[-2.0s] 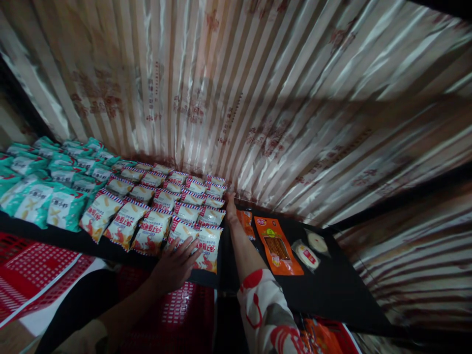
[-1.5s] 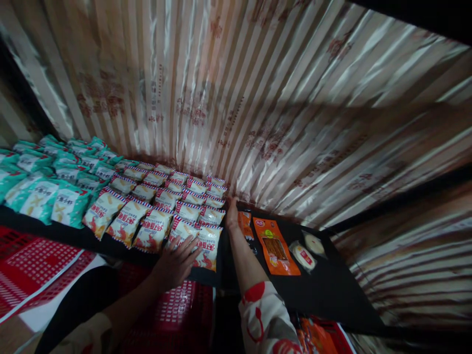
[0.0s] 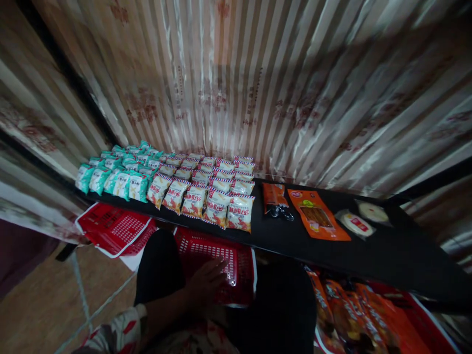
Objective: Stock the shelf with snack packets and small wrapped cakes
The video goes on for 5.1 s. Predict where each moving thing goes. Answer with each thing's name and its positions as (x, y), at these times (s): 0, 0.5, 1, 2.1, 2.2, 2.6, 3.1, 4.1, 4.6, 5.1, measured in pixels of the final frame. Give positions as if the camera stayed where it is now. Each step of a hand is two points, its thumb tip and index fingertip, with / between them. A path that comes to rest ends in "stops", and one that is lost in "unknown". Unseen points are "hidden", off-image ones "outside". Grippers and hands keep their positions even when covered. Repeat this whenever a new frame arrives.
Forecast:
white and red snack packet: (217, 208) (217, 208) (217, 208) (217, 207) (217, 207) (215, 207) (216, 207) (215, 206) (205, 207) (205, 207)
left hand: (218, 288)/(225, 276) (217, 282)/(225, 275) (208, 242)/(215, 228) (222, 236)/(227, 220) (222, 236)/(227, 221) (223, 236)/(228, 221) (228, 238)/(232, 223) (216, 228)/(221, 212) (197, 227)/(198, 211) (196, 228)/(200, 214)

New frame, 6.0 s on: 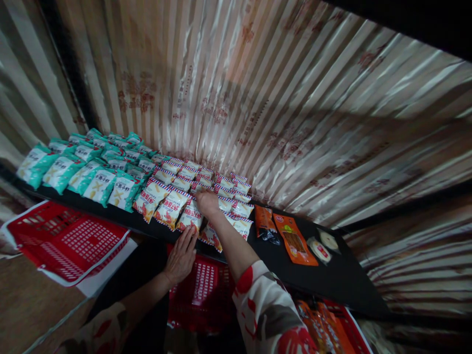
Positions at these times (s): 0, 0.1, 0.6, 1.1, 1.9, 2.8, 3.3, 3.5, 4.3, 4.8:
left hand: (192, 250)/(199, 233) (192, 250)/(199, 233) (191, 247)/(198, 231) (189, 247)/(196, 231) (168, 212)/(169, 196) (164, 209)/(166, 193) (163, 210)/(165, 194) (164, 210)/(165, 194) (126, 196)/(125, 180) (120, 194)/(118, 179)
right hand: (199, 198)/(197, 198) (200, 198)/(198, 198) (201, 197)/(199, 196) (193, 217)/(188, 205) (187, 216)/(186, 203) (170, 214)/(176, 200) (169, 213)/(175, 200) (168, 213)/(175, 200) (169, 212)/(175, 200) (164, 213)/(169, 199)

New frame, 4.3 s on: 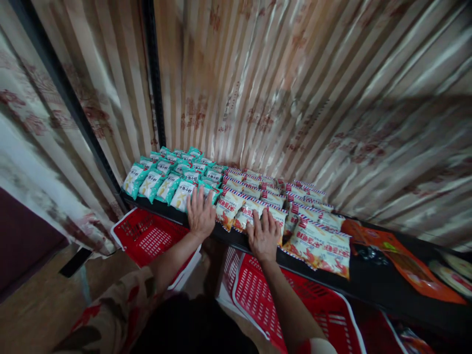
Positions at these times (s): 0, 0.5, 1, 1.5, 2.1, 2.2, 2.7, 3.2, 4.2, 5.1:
left hand: (214, 208)/(213, 192) (202, 206)/(200, 192) (183, 199)/(182, 185) (162, 188)/(161, 175) (153, 186)/(150, 174) (152, 186)/(150, 174) unknown
right hand: (250, 225)/(255, 213) (248, 226)/(256, 211) (197, 212)/(198, 197) (185, 203)/(183, 188) (175, 201)/(176, 190) (175, 201)/(175, 190) (175, 200)/(177, 190) (178, 202)/(179, 190) (178, 199)/(179, 189) (171, 199)/(172, 186)

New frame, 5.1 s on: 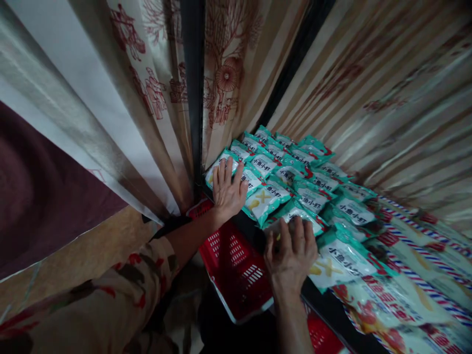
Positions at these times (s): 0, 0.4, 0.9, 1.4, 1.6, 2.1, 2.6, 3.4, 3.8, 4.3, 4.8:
left hand: (246, 182)/(242, 164) (250, 179)/(244, 160) (251, 176)/(247, 159) (256, 175)/(250, 158) (253, 173)/(247, 156) (247, 169)/(239, 152) (249, 170)/(242, 153) (243, 169)/(234, 152) (242, 171)/(235, 153) (247, 172)/(238, 155) (249, 173)/(240, 153)
right hand: (271, 232)/(281, 217) (271, 237)/(279, 220) (266, 223)/(271, 208) (257, 209)/(259, 193) (258, 208)/(262, 191) (257, 200)/(261, 182) (253, 198)/(257, 181) (258, 171)/(258, 157) (249, 156)/(249, 146) (269, 163)/(270, 158) (267, 169)/(270, 160)

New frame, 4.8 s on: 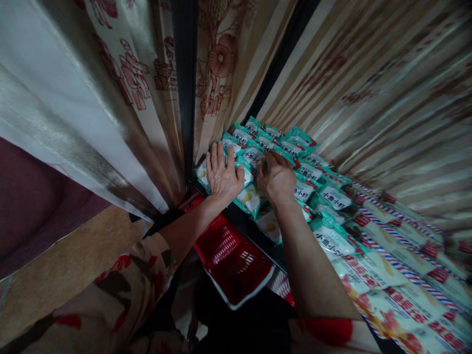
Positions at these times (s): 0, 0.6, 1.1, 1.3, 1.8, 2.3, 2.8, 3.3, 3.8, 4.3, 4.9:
left hand: (243, 168)/(233, 147) (257, 181)/(255, 160) (261, 184)/(257, 163) (262, 184)/(255, 160) (268, 196)/(268, 174) (274, 210)/(281, 191) (305, 206)/(309, 187) (320, 187)/(315, 172) (359, 219)/(345, 209) (410, 299)/(403, 272) (413, 338)/(435, 317)
right hand: (260, 163)/(263, 153) (268, 178)/(267, 169) (265, 184)/(261, 175) (268, 183)/(263, 178) (283, 181)/(274, 175) (308, 189)/(296, 188) (334, 185)/(332, 173) (324, 175)/(319, 169) (364, 213)/(346, 209) (418, 278)/(398, 254) (455, 284)/(430, 258)

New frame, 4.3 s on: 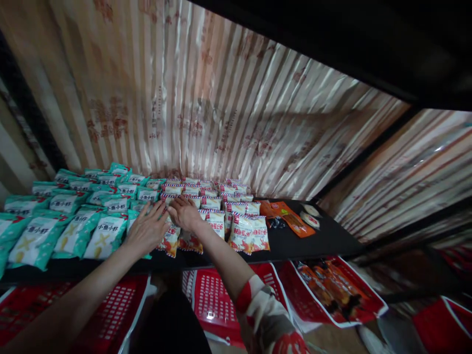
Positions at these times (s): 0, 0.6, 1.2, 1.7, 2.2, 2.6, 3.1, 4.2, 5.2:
left hand: (169, 222)/(170, 211) (185, 239)/(187, 221) (244, 257)/(242, 238) (249, 255)/(241, 236) (258, 255)/(254, 237) (265, 256)/(264, 239) (264, 253)/(260, 237) (252, 248)/(251, 233) (249, 242)/(249, 227)
right hand: (169, 210)/(169, 204) (186, 202)/(186, 197) (250, 239)/(245, 226) (266, 236)/(263, 224) (272, 239)/(269, 227) (271, 245)/(267, 231) (272, 243)/(264, 230) (236, 206)/(232, 208) (236, 198)/(232, 199)

